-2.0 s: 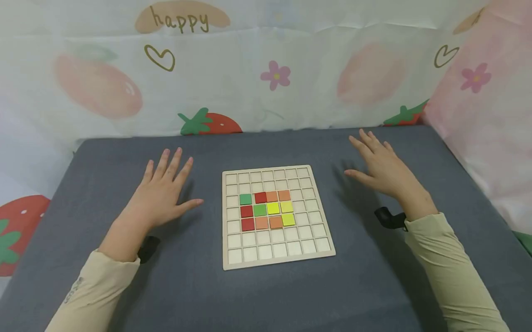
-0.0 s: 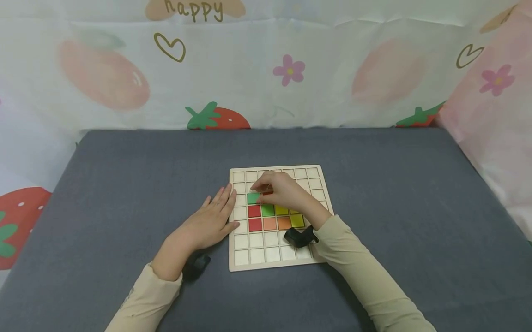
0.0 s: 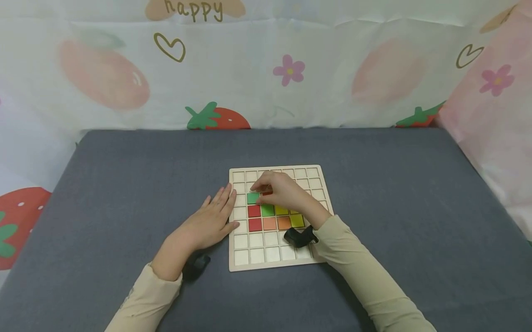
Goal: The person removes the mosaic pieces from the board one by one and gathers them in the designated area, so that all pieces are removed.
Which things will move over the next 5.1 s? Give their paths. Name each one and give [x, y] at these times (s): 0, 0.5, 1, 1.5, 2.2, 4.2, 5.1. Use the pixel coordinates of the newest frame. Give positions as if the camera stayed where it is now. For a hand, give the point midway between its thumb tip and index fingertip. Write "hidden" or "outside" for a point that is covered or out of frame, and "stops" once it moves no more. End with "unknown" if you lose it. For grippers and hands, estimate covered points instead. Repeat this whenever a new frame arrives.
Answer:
green square mosaic tile: [253, 198] [253, 199] [253, 199] [254, 198] [254, 196] [309, 192] [325, 192]
right hand: [251, 194] [251, 197] [251, 196] [251, 197] [253, 188] [307, 185] [322, 185]

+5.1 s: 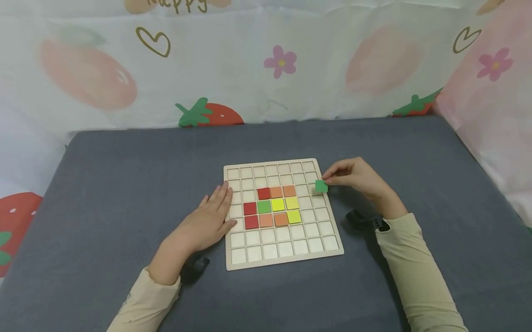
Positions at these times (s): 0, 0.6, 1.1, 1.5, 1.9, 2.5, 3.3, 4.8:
green square mosaic tile: [321, 186] [329, 185] [334, 185] stops
right hand: [317, 179] [324, 179] [328, 178] [327, 178] [327, 178] stops

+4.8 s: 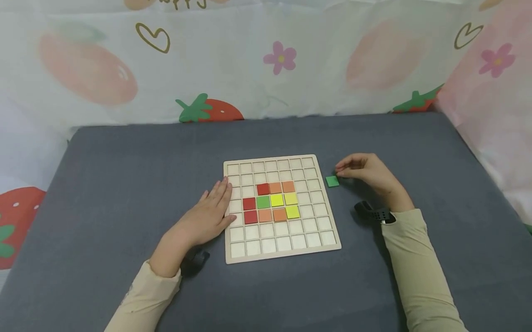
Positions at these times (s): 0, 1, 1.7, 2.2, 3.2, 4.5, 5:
right hand: [328, 170] [301, 171] [278, 173] [268, 178] [262, 186] [264, 184] [265, 181]

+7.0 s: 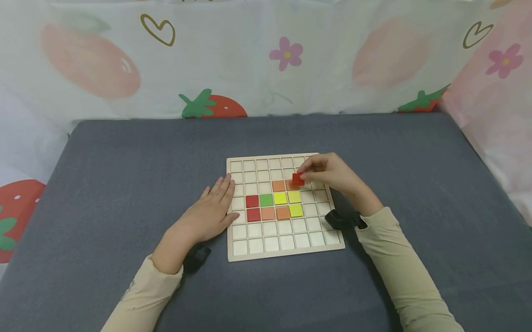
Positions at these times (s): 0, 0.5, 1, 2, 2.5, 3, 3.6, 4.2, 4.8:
red square mosaic tile: [298, 179] [306, 176] [316, 172] [333, 167] [336, 168] [342, 170] [347, 175] stops
right hand: [294, 175] [302, 173] [312, 168] [328, 163] [330, 163] [336, 164] [340, 170] stops

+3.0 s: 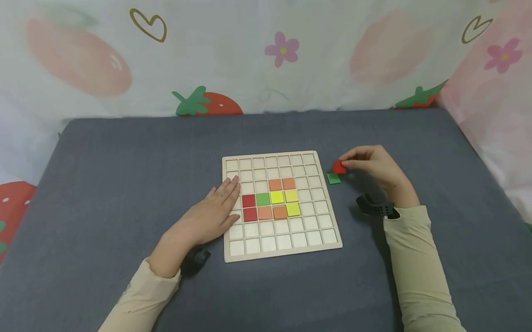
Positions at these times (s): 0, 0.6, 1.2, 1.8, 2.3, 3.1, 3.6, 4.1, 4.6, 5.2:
red square mosaic tile: [339, 168] [345, 174] stops
right hand: [333, 162] [337, 168] [338, 170] [339, 170] [339, 170] [342, 167] [340, 166] [334, 166] [328, 167] [311, 172]

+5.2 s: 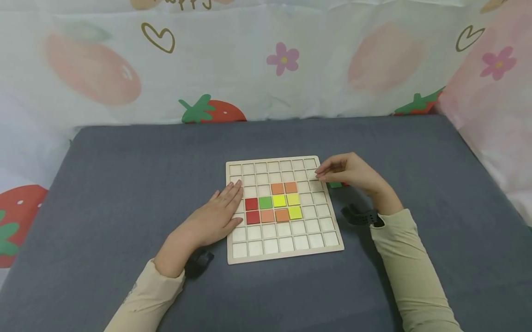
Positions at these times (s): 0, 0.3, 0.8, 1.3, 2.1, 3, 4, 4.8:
orange square mosaic tile: [277, 189] [277, 189] [277, 189] [277, 189] [277, 189] [277, 188] [279, 183] [283, 180]
right hand: [312, 176] [303, 177] [285, 177] [279, 179] [275, 185] [275, 184] [277, 179] [281, 176]

